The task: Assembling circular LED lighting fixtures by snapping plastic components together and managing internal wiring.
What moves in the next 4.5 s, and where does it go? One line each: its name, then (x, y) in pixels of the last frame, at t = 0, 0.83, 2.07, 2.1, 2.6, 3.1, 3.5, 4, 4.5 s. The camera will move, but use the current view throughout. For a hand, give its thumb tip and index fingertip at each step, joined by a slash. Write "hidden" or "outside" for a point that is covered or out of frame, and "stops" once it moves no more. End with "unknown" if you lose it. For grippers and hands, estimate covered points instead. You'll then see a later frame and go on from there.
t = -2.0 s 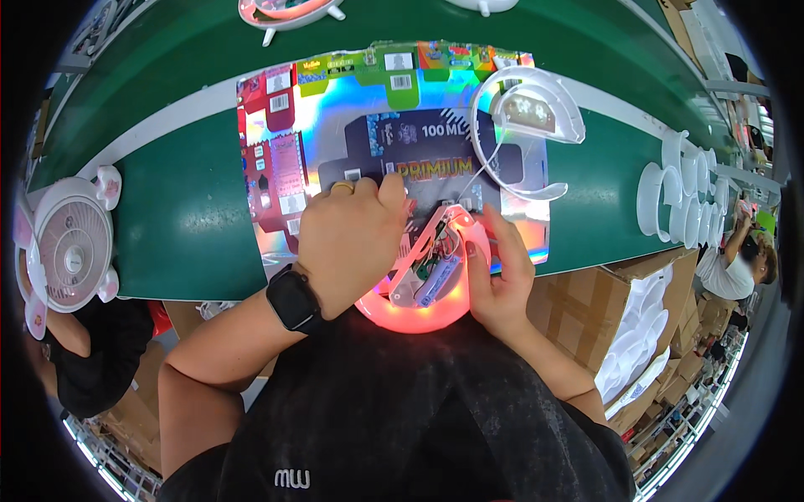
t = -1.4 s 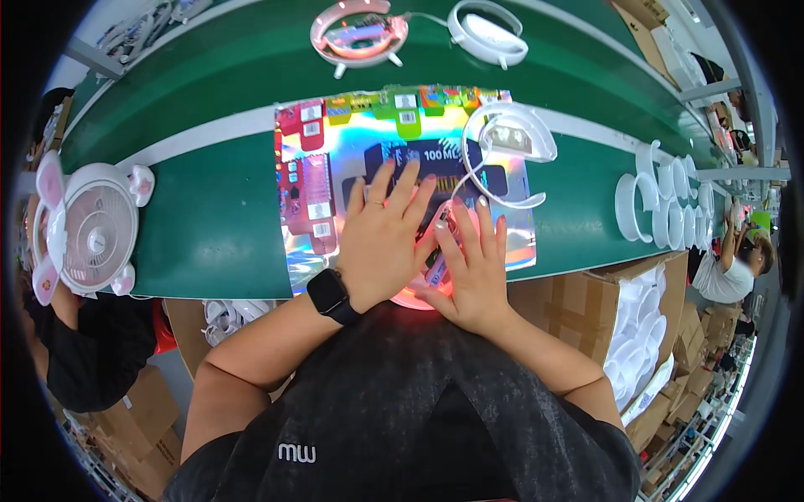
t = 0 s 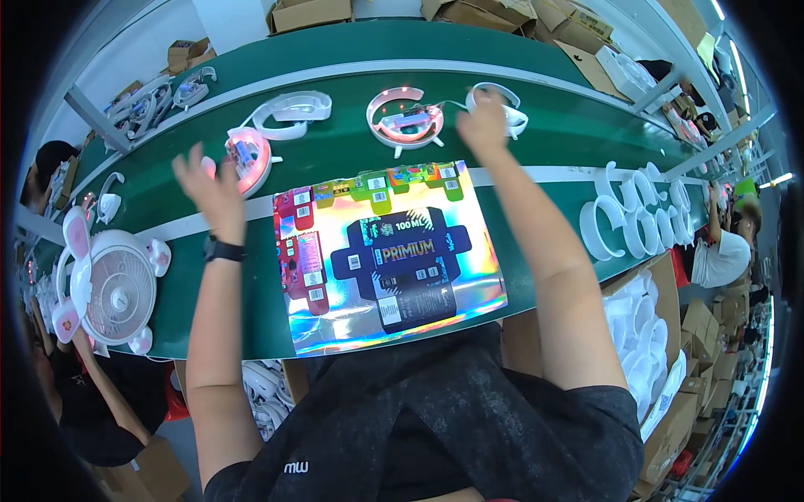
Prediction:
glowing pink LED ring: (241, 163) (471, 149) stops
glowing pink LED ring: (404, 119) (436, 124) (364, 301) (364, 301) (364, 303) stops
white G-shaped lamp housing: (498, 112) (520, 113) (450, 238) stops
left hand: (236, 159)/(207, 147) (432, 150)/(428, 139) (403, 308)/(396, 305) (401, 305)/(392, 304) (398, 303)/(389, 300) (394, 309)/(401, 301) stops
right hand: (460, 120)/(467, 102) (513, 137)/(530, 136) (415, 303)/(417, 286) (413, 304)/(416, 288) (417, 311)/(415, 303) (417, 316)/(415, 307) (418, 323)/(416, 311) (416, 316)/(417, 309) (419, 325)/(422, 317)

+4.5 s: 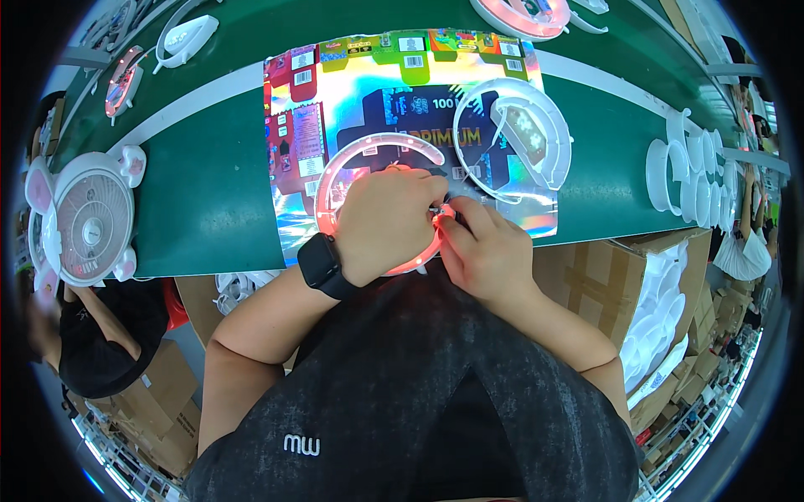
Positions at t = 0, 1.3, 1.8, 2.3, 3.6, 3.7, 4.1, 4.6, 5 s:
glowing pink LED ring: (382, 203) (393, 212) (388, 191) (404, 177) (429, 209) (429, 206) (436, 209) (425, 214) (436, 220)
translucent white curved diffuser: hidden (252, 146) (360, 200) (353, 182) (409, 197) (414, 187) (429, 195) (407, 231) (426, 248)
left hand: (422, 212)/(429, 203) (400, 169)/(417, 140) (394, 239)/(351, 133) (407, 222)/(365, 135) (415, 153)/(413, 132) (412, 153)/(412, 127) (417, 161)/(417, 138) (424, 186)/(406, 121) (422, 193)/(412, 124)
right hand: (446, 237)/(452, 228) (641, 139)/(648, 107) (461, 244)/(425, 217) (453, 237)/(420, 211) (498, 185)/(493, 173) (492, 187)/(490, 171) (488, 184)/(489, 165) (422, 254)/(453, 173) (453, 242)/(512, 161)

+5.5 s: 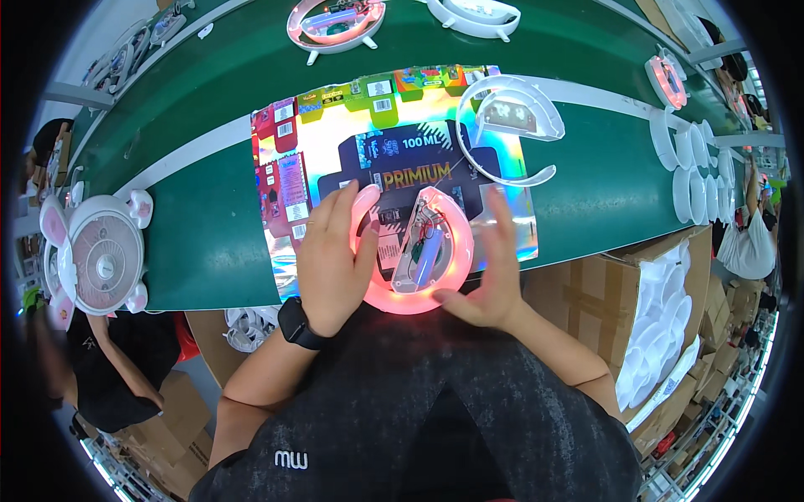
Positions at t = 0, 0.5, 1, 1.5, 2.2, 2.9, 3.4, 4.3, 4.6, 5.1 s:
glowing pink LED ring: (412, 248) (423, 236) (486, 235) (272, 134) (172, 76) stops
white G-shaped lamp housing: (510, 125) (510, 125) (510, 125) (463, 78) outside stops
translucent white curved diffuser: (412, 259) (422, 247) (481, 246) (268, 143) (167, 88) stops
glowing pink LED ring: (335, 21) (335, 21) (335, 21) (335, 21) (488, 4) (500, 109) (349, 233) (334, 235) stops
white G-shaped lamp housing: (474, 15) (474, 15) (474, 15) (474, 15) (474, 15) (553, 42) (532, 142) (460, 141) stops
left hand: (365, 227)/(356, 189) (353, 225)/(354, 186) (358, 219)/(345, 184) (235, 139)/(242, 148) (330, 146)/(310, 102) (467, 154)/(472, 122) (331, 278)/(331, 257) (404, 251)/(400, 219) (398, 252)/(403, 230) (386, 246)/(383, 235)
right hand: (445, 275)/(485, 207) (427, 276)/(441, 211) (458, 247)/(465, 170) (448, 150)/(441, 139) (488, 36)/(492, 31) (548, 69)/(556, 58) (547, 198)/(556, 191) (418, 239)/(413, 229) (420, 257)/(414, 248) (415, 247)/(413, 223)

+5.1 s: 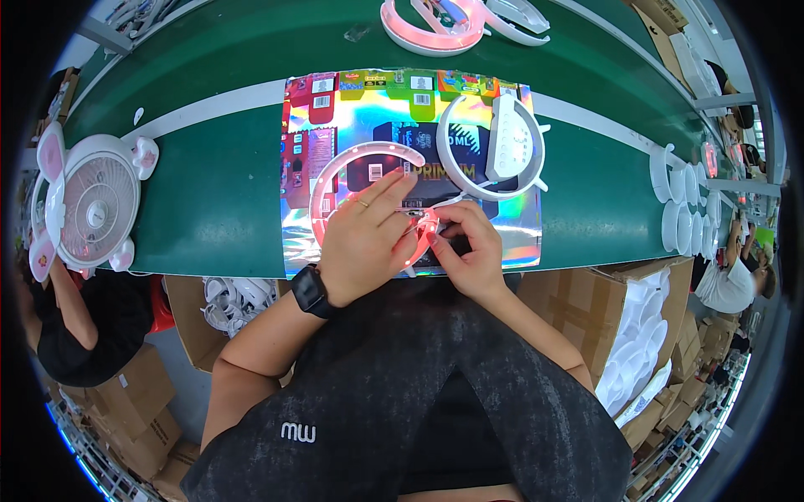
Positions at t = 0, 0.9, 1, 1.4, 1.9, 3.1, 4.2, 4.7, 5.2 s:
glowing pink LED ring: (373, 207) (371, 209) (371, 212) (373, 214) (375, 213) (373, 215) (384, 211) (412, 209) (382, 213)
translucent white curved diffuser: hidden hidden hidden hidden hidden hidden (684, 237) (607, 230) (475, 185)
left hand: (407, 231)/(407, 220) (417, 243)/(409, 227) (416, 240)/(409, 225) (418, 236)/(410, 230) (408, 222)/(406, 211) (402, 220)/(417, 205) (409, 207)/(419, 198) (420, 213)/(420, 169) (444, 279)/(465, 209)
right hand: (433, 237)/(436, 213) (433, 230)/(434, 218) (435, 229)/(435, 218) (433, 230)/(433, 217) (429, 227)/(430, 216) (431, 230)/(429, 217) (661, 214)/(670, 212) (584, 251)/(610, 231) (538, 255)/(525, 237)

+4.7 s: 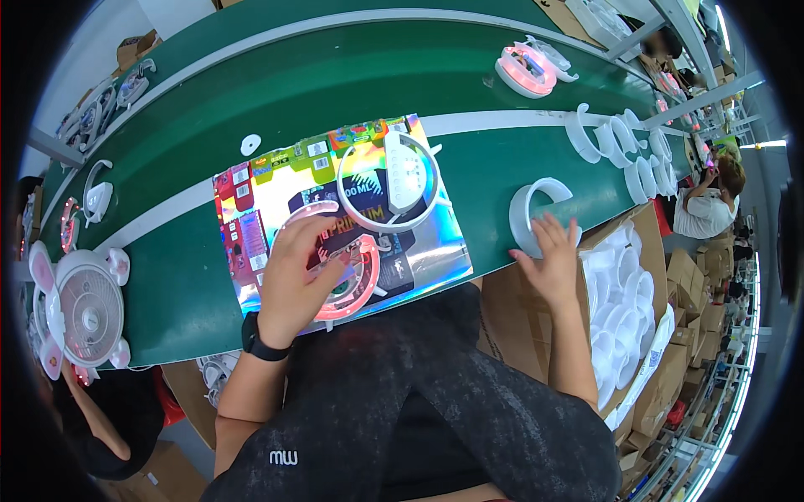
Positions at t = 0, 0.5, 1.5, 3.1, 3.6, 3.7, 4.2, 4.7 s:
glowing pink LED ring: (327, 264) (286, 276) (325, 264) (356, 280) (378, 281) stops
translucent white curved diffuser: (540, 216) (344, 232) (328, 254) (351, 288) (380, 291) (378, 291) (379, 291) (386, 292)
left hand: (339, 264)/(330, 226) (351, 316)/(341, 254) (334, 310)/(284, 253) (330, 237)/(322, 208) (347, 250)/(342, 234) (346, 250)/(341, 234) (350, 246)/(344, 234) (353, 244)/(348, 222)
right hand: (523, 244)/(543, 215) (423, 272)/(392, 261) (357, 308)/(322, 295) (380, 252)/(383, 239) (420, 254)/(418, 249) (420, 255)/(419, 249) (418, 260)/(420, 244) (427, 257)/(428, 245)

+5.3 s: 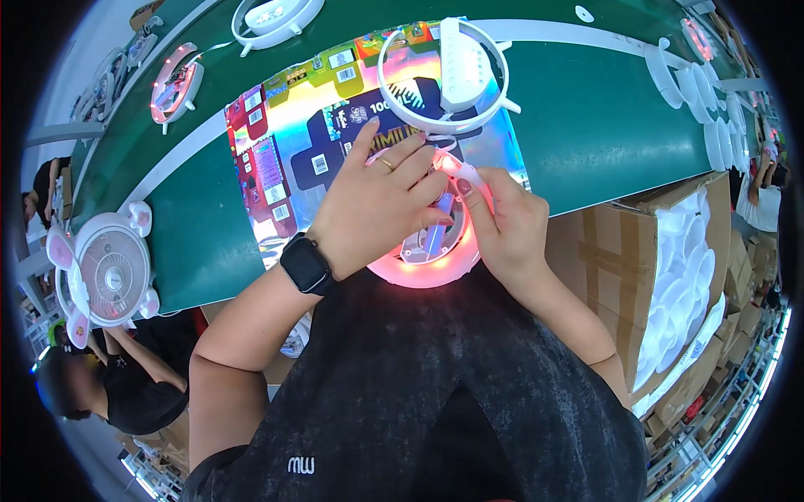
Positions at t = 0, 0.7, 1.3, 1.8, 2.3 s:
left hand: (439, 223)/(437, 178) (445, 187)/(431, 184) (439, 187)/(437, 165) (375, 172)/(382, 134) (398, 170)/(406, 121)
right hand: (466, 189)/(471, 176) (468, 186)/(474, 175) (471, 184)/(477, 171) (471, 187)/(472, 163) (462, 174)/(456, 140)

